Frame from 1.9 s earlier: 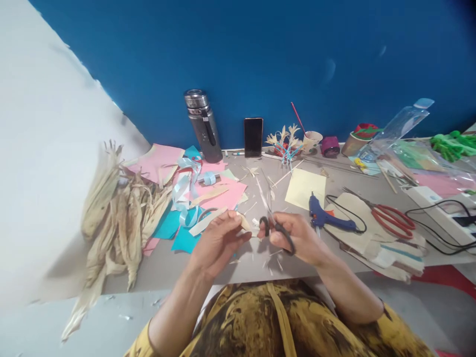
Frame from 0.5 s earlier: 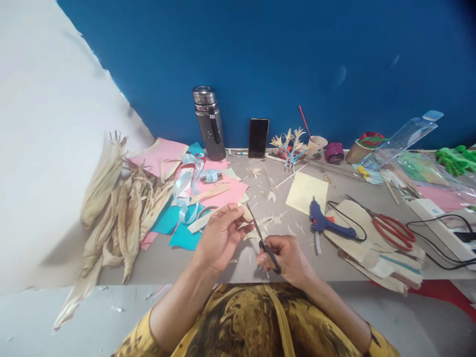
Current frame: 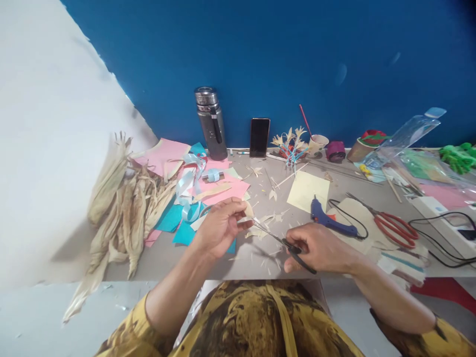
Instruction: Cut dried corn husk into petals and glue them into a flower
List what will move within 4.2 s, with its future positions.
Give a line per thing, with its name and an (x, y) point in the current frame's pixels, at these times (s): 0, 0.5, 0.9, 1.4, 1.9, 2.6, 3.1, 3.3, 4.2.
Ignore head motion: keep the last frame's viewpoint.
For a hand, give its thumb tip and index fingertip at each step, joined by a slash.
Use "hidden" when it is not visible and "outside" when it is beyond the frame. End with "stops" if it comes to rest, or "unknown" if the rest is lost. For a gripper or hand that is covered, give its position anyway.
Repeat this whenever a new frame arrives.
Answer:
black-handled scissors: (284, 244) (288, 240) (289, 240) (275, 227) (267, 225) (270, 223) (264, 231) (268, 231) (273, 225)
wide corn husk petal: (248, 210) (255, 213) (256, 213) (252, 194) (254, 192) (254, 196) (259, 232) (260, 229) (273, 212)
left hand: (248, 205)/(241, 208) (256, 210)/(252, 214) (256, 211)/(251, 214) (248, 195)/(244, 197) (249, 194)/(248, 195) (249, 196)/(246, 197) (263, 231)/(257, 236) (260, 228)/(255, 231) (276, 220)/(271, 222)
right hand: (281, 266)/(301, 257) (282, 261)/(307, 252) (282, 260)/(307, 251) (264, 240)/(276, 244) (253, 232)/(271, 240) (257, 232)/(270, 243) (266, 242)/(268, 237) (266, 241)/(267, 235) (275, 213)/(276, 219)

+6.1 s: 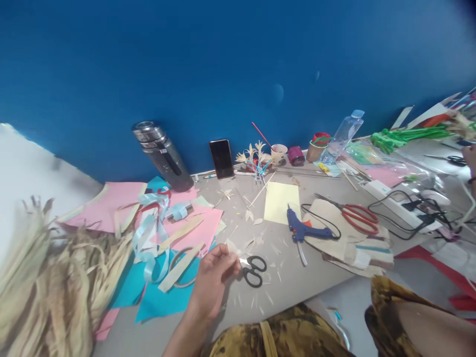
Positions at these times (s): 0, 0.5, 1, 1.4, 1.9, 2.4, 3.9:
wide corn husk petal: (232, 247) (224, 246) (212, 245) (210, 250) (214, 248) (227, 241) (236, 238)
left hand: (237, 253)/(230, 262) (231, 252)/(224, 260) (217, 250)/(210, 254) (216, 256)/(210, 261) (219, 254)/(212, 260) (232, 250)/(226, 254) (240, 245)/(235, 248)

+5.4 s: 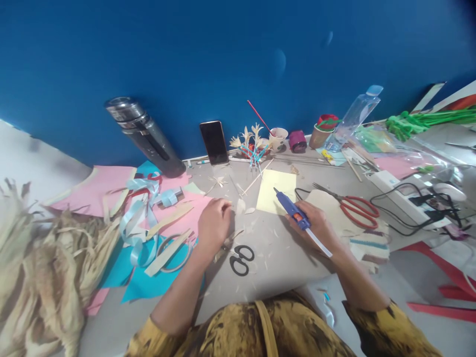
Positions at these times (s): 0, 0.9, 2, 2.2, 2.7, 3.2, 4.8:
blue hot glue gun: (292, 210) (306, 208) (307, 203) (320, 200) (337, 211) (310, 221) (309, 240)
wide corn husk petal: hidden (280, 223) hidden hidden (315, 241) (263, 222) (262, 216)
left hand: (230, 208)/(233, 208) (282, 223)/(277, 219) (299, 238)/(292, 241) (318, 239)/(316, 230) (319, 241)/(310, 242) (267, 227)/(260, 228) (260, 213)/(257, 218)
right hand: (292, 216)/(293, 217) (291, 222)/(291, 216) (285, 220)/(288, 207) (300, 219)/(295, 204) (330, 238)/(310, 213) (312, 238)/(305, 223) (307, 255)/(307, 254)

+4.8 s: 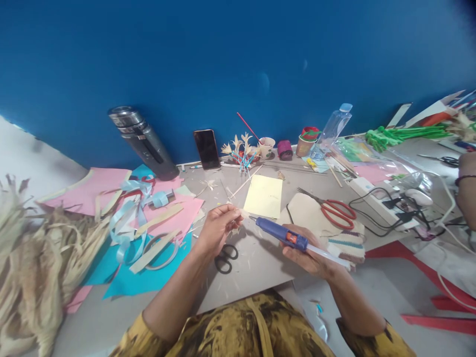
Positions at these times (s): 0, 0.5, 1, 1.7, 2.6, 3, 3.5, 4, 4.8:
blue hot glue gun: (283, 234) (282, 234) (284, 233) (272, 228) (248, 243) stops
wide corn husk petal: (244, 214) (245, 216) (244, 215) (210, 207) (177, 234) (189, 237) (193, 235) (198, 238) (209, 241)
slim corn husk petal: hidden hidden hidden hidden hidden (228, 213) (228, 213) (229, 214) (214, 231)
left hand: (242, 211)/(239, 216) (243, 212)/(239, 217) (242, 212)/(237, 215) (206, 206)/(204, 210) (171, 233)/(170, 239) (186, 234)/(186, 239) (191, 236)/(191, 240) (195, 235)/(194, 241) (205, 241)/(206, 245)
right hand: (281, 248)/(284, 250) (281, 248)/(284, 250) (282, 246)/(285, 250) (285, 236)/(279, 227) (248, 223)/(248, 226) (233, 214)/(226, 212) (233, 212)/(229, 212) (233, 212)/(232, 212) (221, 233)/(212, 230)

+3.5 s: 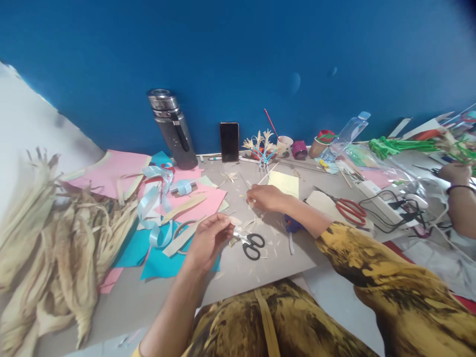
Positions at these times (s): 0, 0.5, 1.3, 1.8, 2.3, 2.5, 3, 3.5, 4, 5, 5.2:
wide corn husk petal: (233, 220) (237, 222) (248, 226) (253, 224) (256, 230) (255, 229) (255, 230) (255, 226) (253, 222) (251, 217) (252, 217)
slim corn husk petal: (251, 204) (252, 205) (251, 218) (258, 219) (264, 228) (263, 228) (262, 230) (260, 228) (260, 224) (257, 213) (257, 213)
left hand: (233, 220)/(229, 224) (236, 219)/(233, 225) (246, 226)/(244, 230) (250, 223)/(249, 228) (253, 225)/(250, 228) (252, 225)/(248, 228) (253, 227)/(249, 227) (257, 225)/(251, 218) (257, 226)/(249, 216) (250, 213)/(246, 208) (254, 218)/(245, 209)
right hand: (256, 203)/(251, 203) (257, 203)/(254, 203) (258, 220)/(248, 217) (259, 220)/(256, 223) (264, 221)/(267, 226) (263, 220)/(267, 226) (262, 223)/(265, 227) (260, 222)/(265, 226) (261, 218)/(264, 222) (256, 225)/(261, 230) (257, 227)/(262, 231)

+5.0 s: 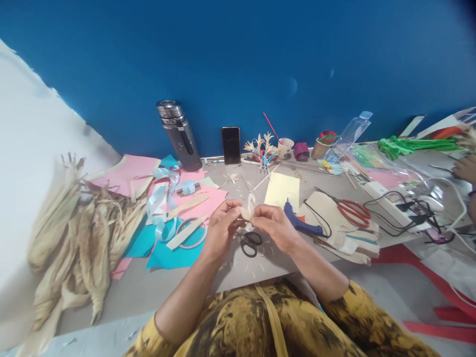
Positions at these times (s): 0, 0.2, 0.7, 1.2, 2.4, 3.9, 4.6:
wide corn husk petal: (245, 213) (246, 213) (247, 213) (249, 213) (249, 214) (250, 203) (250, 201)
slim corn husk petal: (251, 210) (251, 210) (251, 212) (252, 211) (252, 216) (253, 202) (253, 201)
left hand: (243, 209)/(241, 205) (247, 214)/(240, 207) (249, 217)/(241, 208) (251, 217)/(240, 208) (252, 215)/(241, 205) (246, 202)/(242, 202) (212, 234)/(212, 238)
right hand: (250, 221)/(255, 226) (250, 223)/(256, 227) (252, 223)/(254, 228) (250, 224)/(256, 228) (255, 229)/(254, 230) (308, 233)/(302, 238) (299, 244)/(296, 245)

